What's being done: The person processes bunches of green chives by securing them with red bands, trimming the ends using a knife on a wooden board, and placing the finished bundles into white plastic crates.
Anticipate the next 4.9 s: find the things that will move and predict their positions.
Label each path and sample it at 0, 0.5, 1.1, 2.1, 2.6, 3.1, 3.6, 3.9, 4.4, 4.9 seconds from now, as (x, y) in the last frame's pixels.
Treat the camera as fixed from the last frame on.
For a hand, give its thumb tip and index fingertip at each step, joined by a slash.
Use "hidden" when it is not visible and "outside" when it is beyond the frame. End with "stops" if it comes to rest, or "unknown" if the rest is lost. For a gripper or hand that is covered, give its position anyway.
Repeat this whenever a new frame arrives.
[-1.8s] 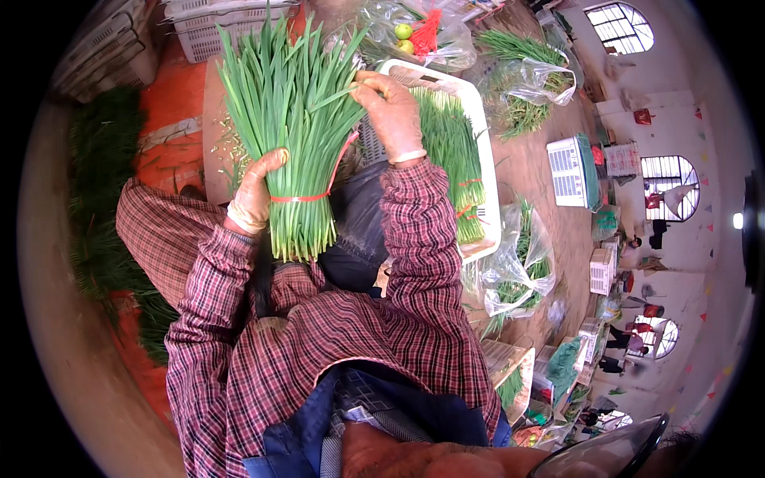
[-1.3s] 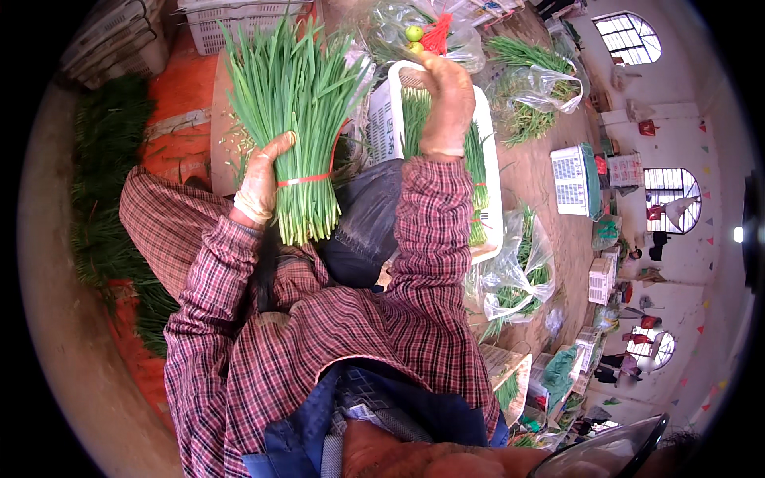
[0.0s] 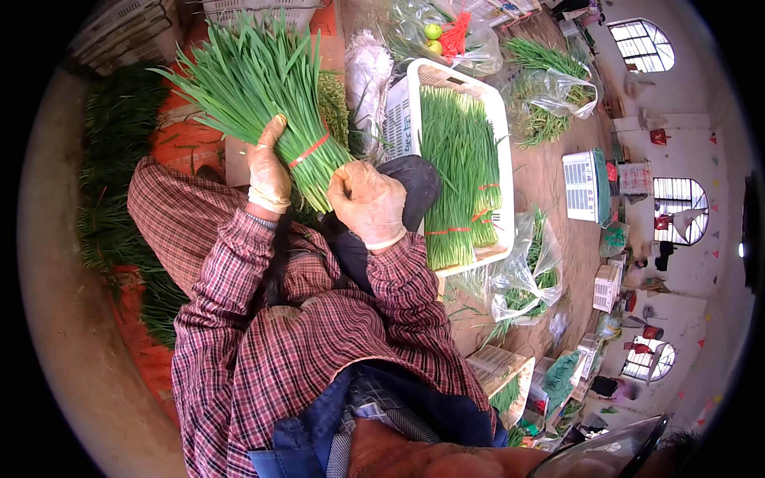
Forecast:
banded bunch of green chives: (270, 110) (251, 107) (278, 112) (286, 117) (310, 115) (317, 117) (314, 124) stops
left hand: (278, 117)/(275, 104) (252, 113)/(258, 103) (281, 130)/(280, 116) (290, 131)/(287, 117) (304, 140)/(307, 118) (307, 150)/(310, 121) (307, 158)/(311, 127) (308, 158)/(312, 128) stops
right hand: (341, 178)/(349, 178) (409, 181)/(414, 180) (306, 147)/(309, 134) (310, 154)/(320, 149) (311, 218)/(317, 210) (383, 80)/(392, 59) (343, 75)/(363, 58) (330, 93)/(347, 63) (347, 94)/(350, 83) (345, 104)/(356, 93)

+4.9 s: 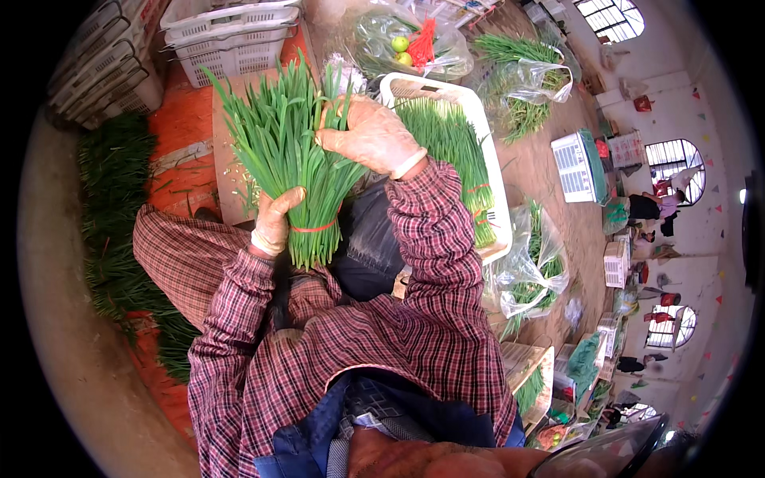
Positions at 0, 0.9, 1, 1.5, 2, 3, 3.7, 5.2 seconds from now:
banded bunch of green chives: (298, 163) (295, 163) (296, 162) (296, 164) (292, 164) (291, 162) (288, 157) (272, 162)
left hand: (298, 193)/(299, 165) (299, 192)/(298, 163) (300, 192)/(299, 162) (298, 192)/(297, 165) (293, 190)/(292, 164) (293, 189)/(293, 167) (286, 187)/(283, 162) (265, 182)/(262, 160)
right hand: (320, 136)/(329, 123) (317, 137)/(325, 123) (317, 135)/(327, 121) (318, 139)/(335, 127) (310, 143)/(320, 129) (320, 146)/(331, 134) (338, 118)/(346, 114) (301, 169)/(300, 158)

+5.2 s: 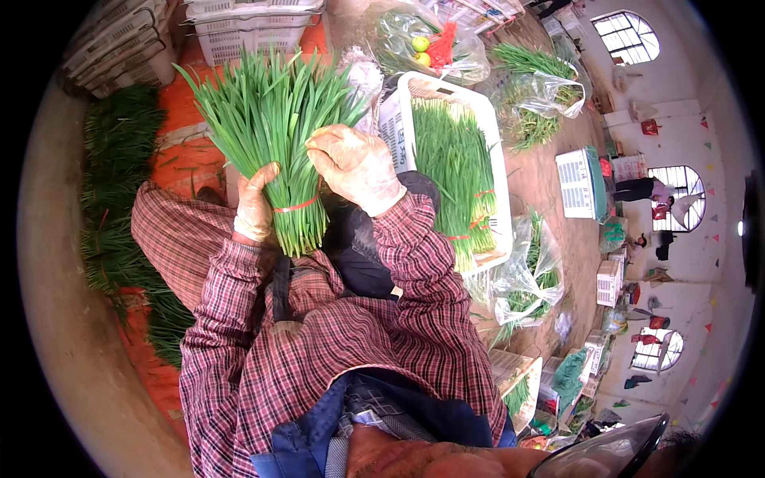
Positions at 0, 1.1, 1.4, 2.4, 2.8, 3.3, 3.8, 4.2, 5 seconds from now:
banded bunch of green chives: (282, 146) (296, 160) (299, 162) (279, 148) (283, 161) (279, 162) (287, 162) stops
left hand: (273, 166)/(272, 143) (302, 171)/(297, 154) (305, 172)/(300, 156) (272, 166)/(277, 147) (269, 166)/(273, 148) (264, 168)/(263, 144) (266, 169)/(266, 146) (268, 174)/(275, 156) (275, 174)/(284, 157)
right hand: (313, 155)/(314, 145) (277, 124)/(286, 94) (279, 119)/(286, 98) (323, 236)/(329, 220) (328, 385)/(335, 372) (311, 386)/(309, 377) (347, 161)/(353, 157) (348, 129)/(349, 131) (314, 149)/(312, 132)

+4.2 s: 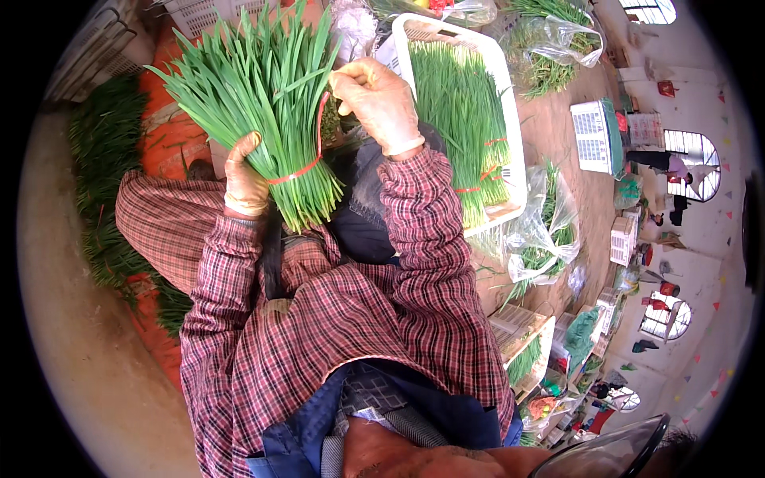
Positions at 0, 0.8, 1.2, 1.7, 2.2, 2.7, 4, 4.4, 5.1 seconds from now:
banded bunch of green chives: (273, 122) (276, 120) (278, 119) (279, 117) (284, 123) (231, 116) (285, 98) (269, 95) (280, 95)
left hand: (252, 138)/(259, 117) (259, 137)/(269, 116) (264, 141)/(273, 121) (268, 149)/(267, 115) (273, 159)/(270, 122) (229, 114)/(245, 102) (255, 100)/(292, 93) (249, 96)/(274, 85) (266, 95)/(282, 86)
right hand: (334, 77)/(336, 80) (295, 105)/(291, 87) (295, 107)/(303, 98) (370, 44)/(363, 41) (321, 26)/(328, 25) (332, 51)/(347, 32) (334, 121)/(306, 122) (340, 156)/(340, 145) (321, 120)/(321, 108)

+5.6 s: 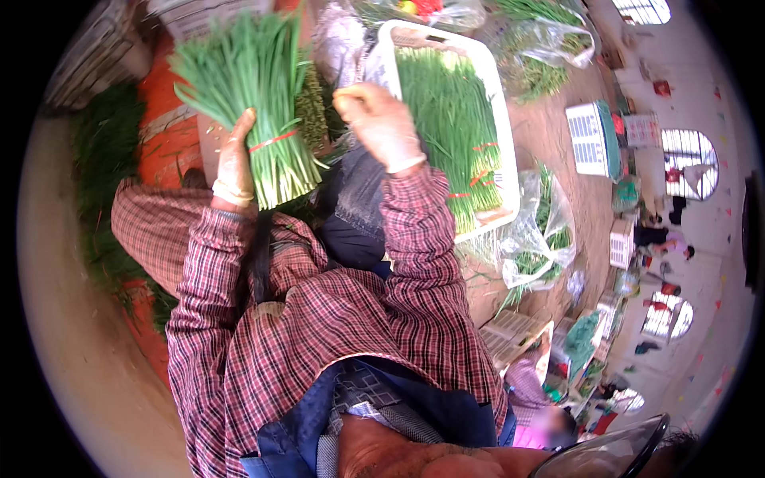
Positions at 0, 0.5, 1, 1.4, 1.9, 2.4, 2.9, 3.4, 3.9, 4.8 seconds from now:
banded bunch of green chives: (261, 105) (255, 67) (488, 132) (479, 137) (483, 140) (436, 92) stops
left hand: (247, 112)/(255, 104) (274, 66)/(292, 62) (273, 59)/(290, 65) (178, 98)/(197, 97) (201, 98)/(220, 95) (181, 113)/(198, 108) (70, 206)/(80, 177) (170, 276)/(176, 276) (198, 253)/(203, 278) (175, 298)/(180, 289)
right hand: (336, 105)/(340, 97) (297, 134)/(347, 68) (472, 180)/(494, 165) (461, 194)/(484, 182) (461, 195)/(478, 185) (465, 173)/(488, 169) (474, 159)/(494, 152) (297, 134)/(307, 115) (295, 162)/(307, 133) (290, 153)/(300, 124)

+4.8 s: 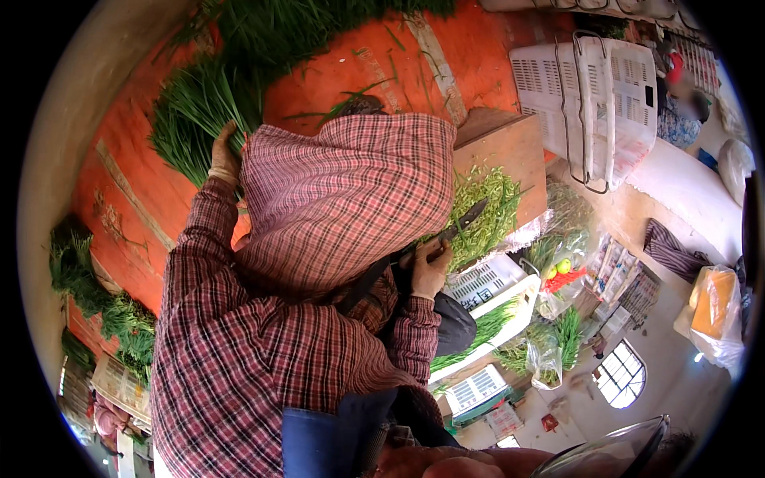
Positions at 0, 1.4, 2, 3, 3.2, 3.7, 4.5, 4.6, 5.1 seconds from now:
knife with wooden handle: (448, 234) (449, 236) (452, 243) (444, 247) (442, 234) (435, 213) (442, 256) (434, 246) (426, 233)
banded bunch of green chives: (249, 30) (249, 30) outside (302, 5) outside (476, 108) (465, 225) (462, 223) (459, 218)
left hand: (230, 122)/(239, 121) (252, 107)/(234, 108) outside/(213, 15) outside outside (434, 76)/(467, 54) (420, 202)/(467, 188) (418, 200)/(466, 187) (423, 196)/(457, 188)
right hand: (423, 245)/(445, 240) (421, 248)/(443, 245) (420, 261)/(440, 262) (408, 263)/(427, 265) (406, 249)/(424, 248) (407, 226)/(422, 226) (416, 261)/(430, 263) (406, 254)/(421, 253) (401, 243)/(406, 244)

